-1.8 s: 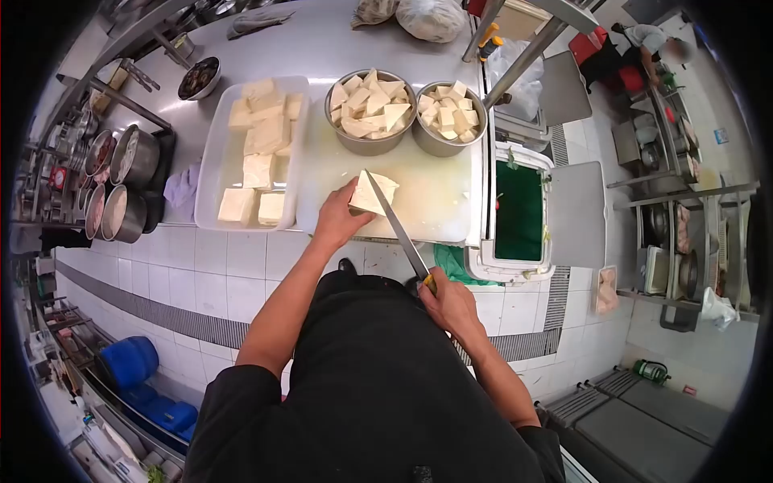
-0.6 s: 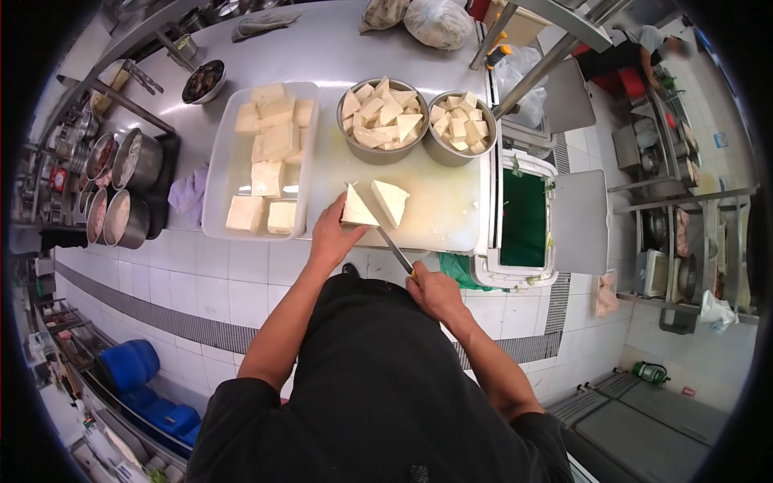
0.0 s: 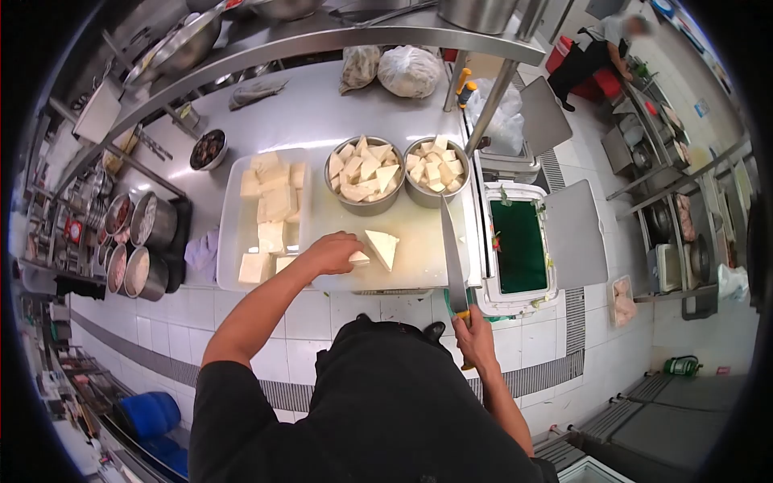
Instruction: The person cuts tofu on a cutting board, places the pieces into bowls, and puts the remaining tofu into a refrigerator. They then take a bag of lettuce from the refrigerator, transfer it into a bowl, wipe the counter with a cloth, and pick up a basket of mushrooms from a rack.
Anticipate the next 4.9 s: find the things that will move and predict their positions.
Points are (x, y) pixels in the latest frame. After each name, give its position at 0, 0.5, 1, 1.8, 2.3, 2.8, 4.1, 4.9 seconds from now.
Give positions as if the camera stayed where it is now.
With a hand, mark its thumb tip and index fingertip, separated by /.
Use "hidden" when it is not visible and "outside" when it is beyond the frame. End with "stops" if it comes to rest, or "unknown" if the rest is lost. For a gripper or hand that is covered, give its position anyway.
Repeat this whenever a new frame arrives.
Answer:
long knife with yellow handle: (455, 278) (473, 288) (477, 291) (487, 294) stops
triangular tofu wedge: (358, 256) (363, 163) (372, 151) hidden hidden hidden hidden hidden
triangular tofu wedge: (383, 246) (383, 246) (383, 246) (388, 248) (391, 246) (405, 225) (382, 251) (336, 134)
left hand: (347, 264)/(360, 253) (367, 175)/(361, 164) (381, 138)/(366, 133) (381, 244)/(404, 231) (389, 256)/(395, 240) (409, 233)/(409, 214) (386, 263)/(391, 243) (348, 141)/(344, 124)
right hand: (454, 316)/(462, 315) (468, 323)/(471, 323) (473, 326)/(476, 328) (481, 324)/(483, 326) (485, 320)/(491, 322) (482, 322)/(484, 321) (481, 318)/(485, 317) (484, 320)/(487, 324)

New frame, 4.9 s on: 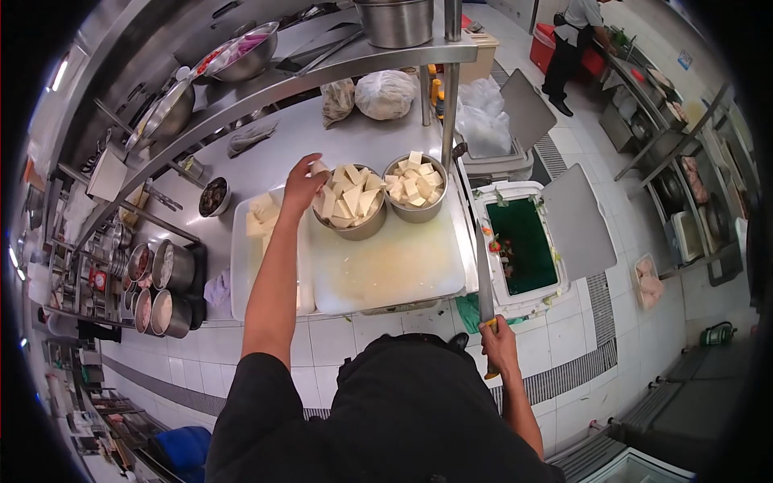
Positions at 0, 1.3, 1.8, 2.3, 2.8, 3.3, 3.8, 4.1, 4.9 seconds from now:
long knife with yellow handle: (486, 296) (448, 297) (440, 295) (434, 295) (434, 294) (435, 295) (432, 295) (433, 298) (433, 317)
square tofu block: (262, 203) (262, 203) (263, 205) (244, 254) (247, 271) stops
square tofu block: (277, 270) (277, 270) (277, 270) (277, 270) (277, 270) (277, 270) (277, 270) (268, 275) (259, 263)
left hand: (326, 173)/(321, 158) (300, 262)/(301, 261) (269, 213)/(267, 192) (251, 253)/(235, 243) (283, 238)/(263, 226) (283, 247)/(268, 231) (262, 268)/(253, 260) (263, 278)/(253, 272) (264, 266)/(260, 246)
right hand: (482, 324)/(488, 328) (453, 322)/(462, 323) (442, 321)/(453, 322) (433, 321)/(443, 322) (432, 321)/(442, 323) (432, 323)/(443, 323) (430, 323)/(442, 320) (429, 326)/(438, 326) (434, 348)/(443, 347)

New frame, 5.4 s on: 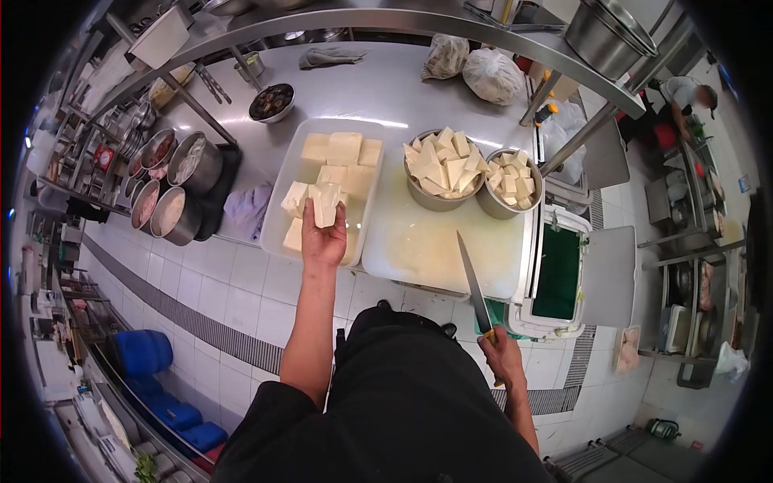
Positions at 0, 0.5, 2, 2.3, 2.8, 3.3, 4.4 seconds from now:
long knife with yellow handle: (479, 305) (485, 313) (473, 308) (485, 313) (476, 278) (453, 284) (454, 275)
square tofu block: (325, 204) (301, 227) (299, 235) stops
large tofu block: (331, 178) (331, 178) (332, 175) (335, 185) (342, 195) (390, 200) (414, 198)
left hand: (308, 199)/(323, 192) (295, 214)/(289, 212) (338, 177)/(341, 159) (331, 199)/(336, 168) (322, 190)/(337, 177) (354, 184)/(386, 175) (379, 182)/(410, 172)
right hand: (482, 338)/(492, 333) (489, 346)/(498, 341) (474, 342)/(485, 335) (484, 348)/(493, 343) (484, 329)/(493, 315) (471, 331)/(479, 324) (468, 318)/(479, 314)

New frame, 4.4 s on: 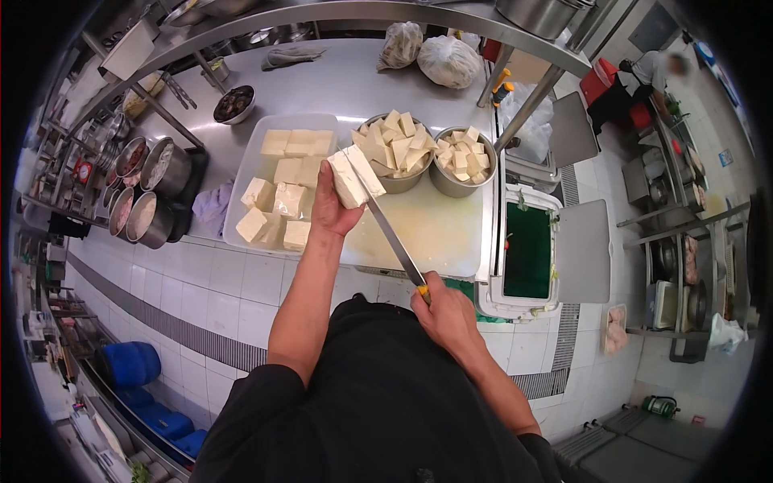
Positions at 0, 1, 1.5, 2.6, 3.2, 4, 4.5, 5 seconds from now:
long knife with yellow handle: (399, 249) (478, 324) (475, 291) (455, 283) (479, 329) (450, 286) (444, 286) (489, 315)
large tofu block: (354, 176) (408, 225) (435, 236) (437, 234) (434, 236) (435, 236) (439, 243) (442, 229)
left hand: (318, 164)/(349, 152) (402, 206)/(398, 209) (426, 243)/(419, 217) (436, 252)/(438, 223) (423, 251)/(422, 219) (423, 251)/(421, 230) (420, 248)/(462, 230) (441, 247)/(433, 211)
right hand: (417, 292)/(429, 288) (491, 350)/(499, 355) (475, 327)/(483, 324) (460, 312)/(470, 310) (485, 365)/(497, 362) (458, 320)/(468, 319) (453, 317)/(462, 315) (493, 351)/(502, 349)

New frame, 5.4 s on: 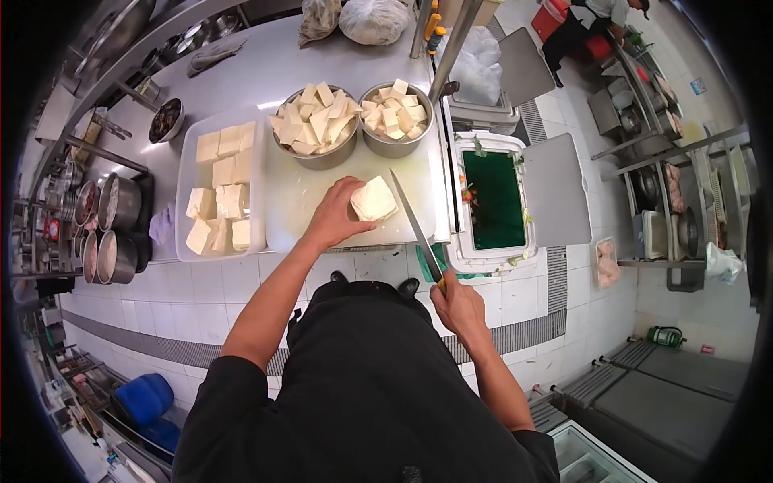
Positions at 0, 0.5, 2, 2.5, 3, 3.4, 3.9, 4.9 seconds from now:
long knife with yellow handle: (428, 249) (412, 253) (404, 259) (395, 255) (419, 243) (457, 261) (482, 270) (486, 272)
strip of tofu cubes: hidden hidden hidden hidden (352, 214) (351, 174) (411, 97) (397, 88)
left hand: (371, 226)/(362, 183) (374, 222)/(367, 189) (366, 223)/(357, 197) (368, 225)/(358, 194) (339, 231)/(356, 219) (353, 190)/(358, 168) (413, 111)/(409, 98) (391, 95)/(397, 81)
right hand: (435, 288)/(447, 284) (431, 291)/(441, 287) (422, 296)/(434, 291) (408, 281)/(419, 277) (424, 281)/(436, 279) (452, 300)/(459, 294) (472, 304)/(475, 305) (476, 304)/(479, 306)

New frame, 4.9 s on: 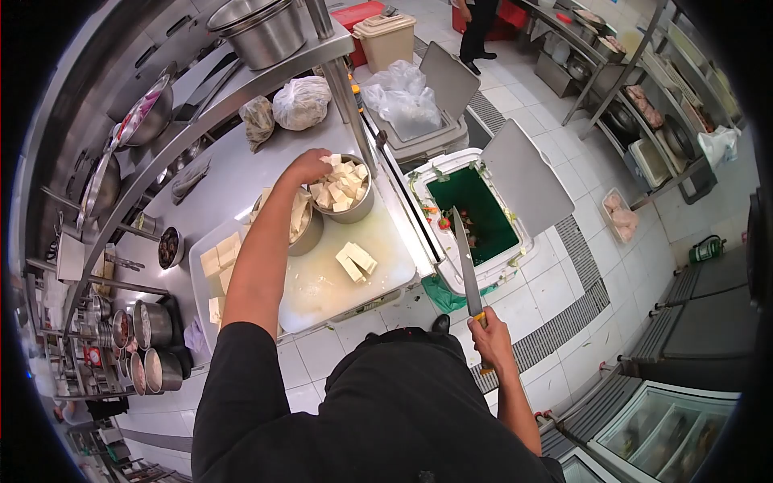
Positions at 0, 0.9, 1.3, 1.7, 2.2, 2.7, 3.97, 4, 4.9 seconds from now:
long knife with yellow handle: (471, 287) (464, 286) (452, 282) (447, 280) (457, 286) (456, 284) (453, 282) stops
strip of tofu cubes: (349, 266) (353, 269) (334, 268) (320, 192) (331, 171) (328, 172) hidden hidden hidden
strip of tofu cubes: (361, 257) (361, 257) (361, 257) (361, 257) (361, 257) (361, 257) (361, 257) (361, 257) (343, 181)
left hand: (329, 171)/(331, 155) (365, 287)/(346, 240) (350, 276)/(317, 246) (327, 204)/(312, 173) (324, 182)/(335, 158) (321, 181)/(327, 160) (316, 179)/(314, 162) (312, 175)/(309, 160) (347, 190)/(340, 176)
right hand: (471, 320)/(478, 320) (463, 315)/(470, 315) (457, 314)/(464, 310) (453, 313)/(462, 313) (460, 318)/(469, 317) (459, 317)/(468, 316) stops

